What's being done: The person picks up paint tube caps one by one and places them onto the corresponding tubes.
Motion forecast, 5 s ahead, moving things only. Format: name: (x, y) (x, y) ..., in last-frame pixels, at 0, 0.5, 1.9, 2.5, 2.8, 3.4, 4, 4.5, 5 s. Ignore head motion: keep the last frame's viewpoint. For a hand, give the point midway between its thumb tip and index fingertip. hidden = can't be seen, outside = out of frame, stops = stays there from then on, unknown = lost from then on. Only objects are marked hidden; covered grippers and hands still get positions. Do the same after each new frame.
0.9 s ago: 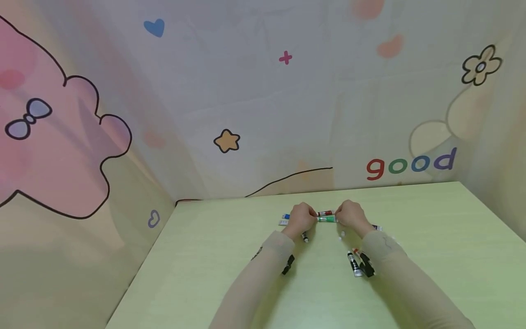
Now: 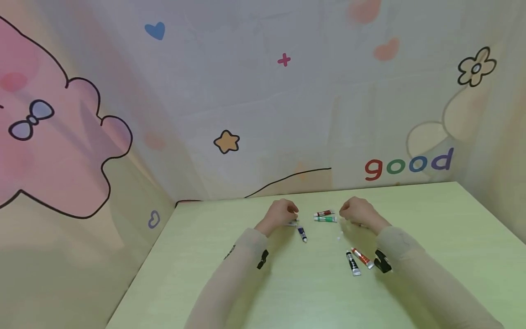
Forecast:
white paint tube: (293, 224) (290, 224) (286, 203) (299, 183) (308, 173) (314, 180) (314, 184) (312, 184) (313, 193)
small white tube cap: (341, 233) (341, 233) (344, 208) (341, 182) (338, 177) (329, 177) (326, 185) (325, 185) (323, 192)
left hand: (298, 210) (291, 217) (290, 201) (300, 183) (306, 175) (311, 180) (310, 184) (313, 187) (314, 195)
right hand: (339, 211) (339, 224) (339, 206) (336, 179) (334, 176) (326, 177) (323, 187) (323, 185) (322, 192)

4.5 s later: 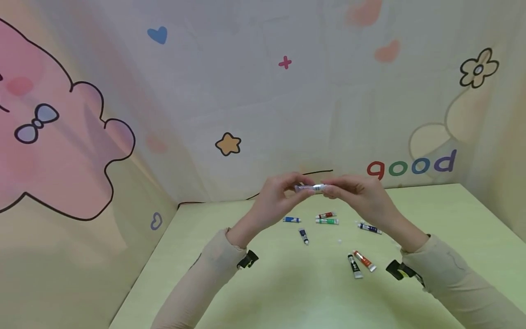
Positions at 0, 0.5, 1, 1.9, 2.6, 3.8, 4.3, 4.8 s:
white paint tube: (311, 187) (311, 196) (316, 198) (309, 205) (309, 209) (309, 206) (315, 206) (318, 200)
small white tube cap: (325, 187) (324, 194) (331, 197) (322, 204) (323, 210) (323, 204) (328, 204) (331, 199)
left hand: (314, 189) (314, 197) (317, 199) (310, 203) (313, 208) (312, 205) (315, 205) (314, 199)
right hand: (324, 187) (323, 194) (326, 194) (321, 207) (322, 211) (322, 206) (324, 205) (328, 200)

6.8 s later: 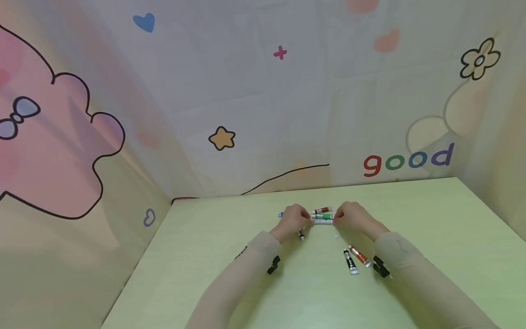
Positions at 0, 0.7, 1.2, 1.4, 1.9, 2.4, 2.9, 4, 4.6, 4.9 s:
dark blue paint tube: (301, 235) (299, 233) (301, 233) (301, 234) (300, 234) (295, 198) (287, 184) (285, 219) (293, 224) (297, 225)
small white tube cap: (336, 237) (336, 237) (336, 237) (334, 236) (334, 236) (334, 236) (335, 229) (340, 206) (319, 220) (317, 222)
left hand: (311, 217) (301, 225) (299, 228) (298, 229) (298, 229) (294, 198) (287, 184) (285, 214) (293, 218) (295, 220)
right hand: (333, 219) (332, 227) (331, 232) (330, 233) (330, 234) (331, 234) (332, 225) (338, 205) (318, 217) (316, 220)

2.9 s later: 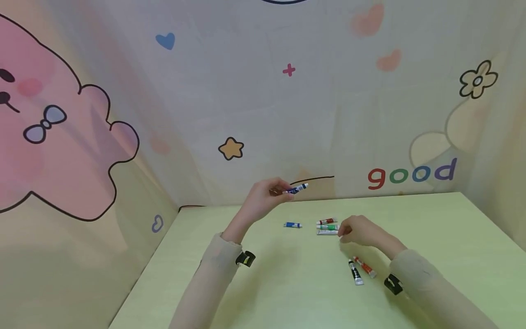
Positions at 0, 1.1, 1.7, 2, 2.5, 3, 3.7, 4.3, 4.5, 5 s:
dark blue paint tube: (296, 189) (295, 221) (302, 227) (305, 228) (305, 230) (307, 231) (306, 230) (306, 233) (307, 232) (309, 225)
small white tube cap: (340, 238) (346, 213) (326, 226) (323, 227) (322, 230) (324, 230) (323, 230) (322, 233) (323, 234) (325, 224)
left hand: (293, 192) (292, 220) (300, 224) (302, 226) (302, 226) (305, 228) (303, 227) (304, 228) (304, 227) (303, 222)
right hand: (338, 234) (344, 212) (325, 224) (322, 226) (321, 230) (322, 228) (321, 229) (320, 232) (321, 232) (322, 222)

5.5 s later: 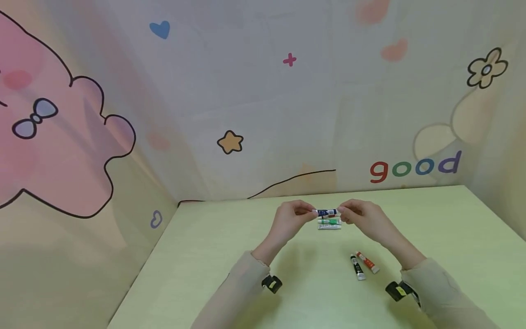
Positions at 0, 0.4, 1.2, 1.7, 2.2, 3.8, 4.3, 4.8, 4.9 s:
dark blue paint tube: (326, 212) (330, 217) (332, 232) stops
black paint tube: (358, 267) (358, 267) (358, 267) (358, 267) (358, 267) (356, 270) (347, 268) (335, 275) (333, 275)
left hand: (316, 210) (319, 215) (321, 227) (321, 228) (310, 225) (353, 257) (342, 261) (331, 268) (327, 268)
right hand: (335, 207) (338, 215) (339, 229) (340, 229) (357, 225) (387, 236) unknown

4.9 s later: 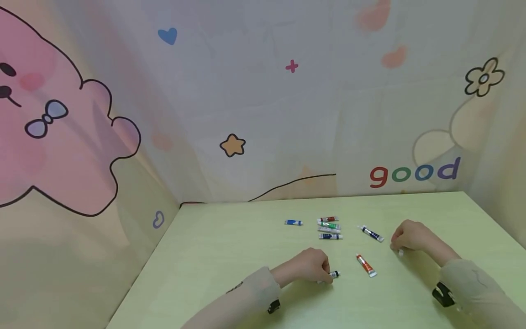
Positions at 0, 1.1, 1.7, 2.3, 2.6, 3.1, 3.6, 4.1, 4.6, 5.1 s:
black paint tube: (331, 275) (303, 213) (300, 214) (309, 221) (309, 220) (311, 223) (312, 223) (309, 221) (311, 223) (313, 224)
small white tube cap: (392, 248) (383, 199) (353, 206) (329, 217) (327, 218) (328, 222) stops
left hand: (326, 271) (304, 212) (301, 213) (311, 219) (311, 219) (313, 221) (316, 221) (311, 219) (313, 221) (316, 221)
right hand: (386, 238) (376, 196) (350, 204) (329, 214) (327, 216) (328, 219) (328, 221) (330, 217) (328, 222) (327, 221)

